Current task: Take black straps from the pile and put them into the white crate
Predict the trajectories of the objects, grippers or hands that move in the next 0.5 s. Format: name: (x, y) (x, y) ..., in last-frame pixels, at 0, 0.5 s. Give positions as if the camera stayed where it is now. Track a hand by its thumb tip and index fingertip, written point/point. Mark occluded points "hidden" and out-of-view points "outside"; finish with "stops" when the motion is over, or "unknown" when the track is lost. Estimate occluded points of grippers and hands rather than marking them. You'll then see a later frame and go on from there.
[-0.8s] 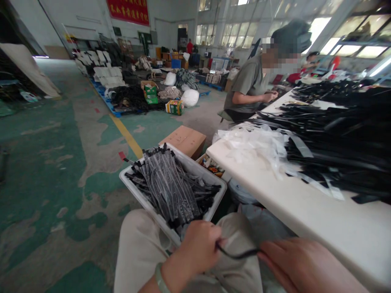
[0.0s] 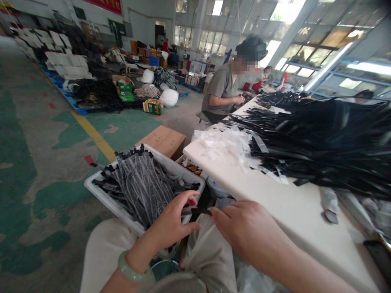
black strap: (200, 212) (203, 201)
translucent sleeve: (186, 212) (197, 203)
left hand: (198, 224)/(197, 198) (205, 205)/(199, 210)
right hand: (220, 222)/(219, 227) (217, 203)/(217, 208)

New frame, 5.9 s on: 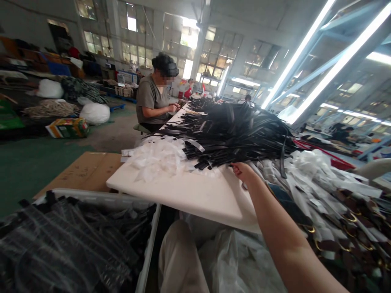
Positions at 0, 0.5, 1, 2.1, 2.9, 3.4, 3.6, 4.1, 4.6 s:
black strap: (233, 164) (237, 164) (196, 216) (190, 235) (173, 248) (197, 189) (205, 217) (171, 213) (180, 188)
right hand: (230, 162)/(230, 162) (230, 166)/(229, 168) (163, 271)/(171, 290) (148, 273)/(145, 284) (171, 228)/(160, 240) (153, 204)/(150, 200) (123, 246)/(118, 252) (147, 213)/(138, 225) (155, 198)/(149, 208)

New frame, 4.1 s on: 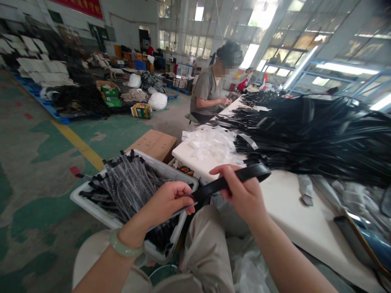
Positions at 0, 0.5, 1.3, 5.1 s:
black strap: (235, 176) (246, 161) (201, 191) hidden
left hand: (195, 202)/(192, 205) (187, 202)/(186, 204) (189, 204)/(188, 201) unknown
right hand: (223, 167)/(210, 175) (226, 161)/(217, 168) (189, 194)/(191, 197) (302, 120)/(306, 120)

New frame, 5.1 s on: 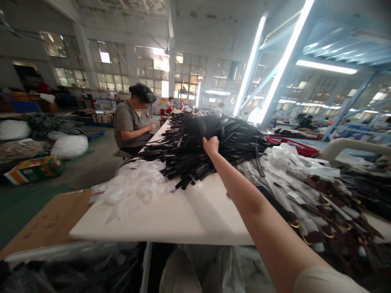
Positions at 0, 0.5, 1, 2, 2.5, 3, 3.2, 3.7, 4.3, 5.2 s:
black strap: (205, 133) (193, 159) (163, 247) (173, 248) (177, 263) outside outside outside outside outside
right hand: (199, 139)/(203, 138) (177, 184)/(182, 187) outside outside outside outside outside outside outside outside

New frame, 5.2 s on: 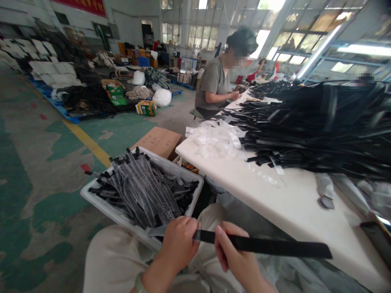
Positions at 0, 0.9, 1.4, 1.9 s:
black strap: (250, 244) (208, 202) (208, 184) (174, 185)
left hand: (194, 228)/(196, 234) (189, 216)/(193, 227) (182, 178)/(177, 189) (173, 188)/(177, 187)
right hand: (212, 227)/(218, 253) (186, 204)/(191, 215) (164, 193)/(176, 196) (169, 186)/(177, 185)

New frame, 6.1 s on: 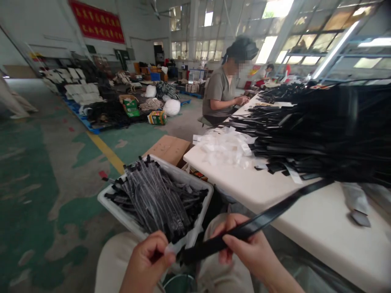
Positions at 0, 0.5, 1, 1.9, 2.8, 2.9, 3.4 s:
black strap: (254, 225) (247, 223) (249, 223) (244, 216) (233, 268) (250, 254) (220, 235)
translucent sleeve: (170, 251) (173, 254) (175, 253) (181, 252) hidden hidden hidden
left hand: (174, 251)/(163, 264) (177, 258)/(170, 266) (177, 257)/(170, 264) (181, 252)/(180, 268) (188, 265)/(186, 270) (180, 255)/(177, 266) (176, 229)/(179, 243)
right hand: (221, 235)/(230, 240) (212, 232)/(218, 237) (215, 231)/(219, 237) (227, 217)/(217, 224) (227, 259)/(216, 258) (240, 232)/(235, 251) (223, 224)/(221, 232)

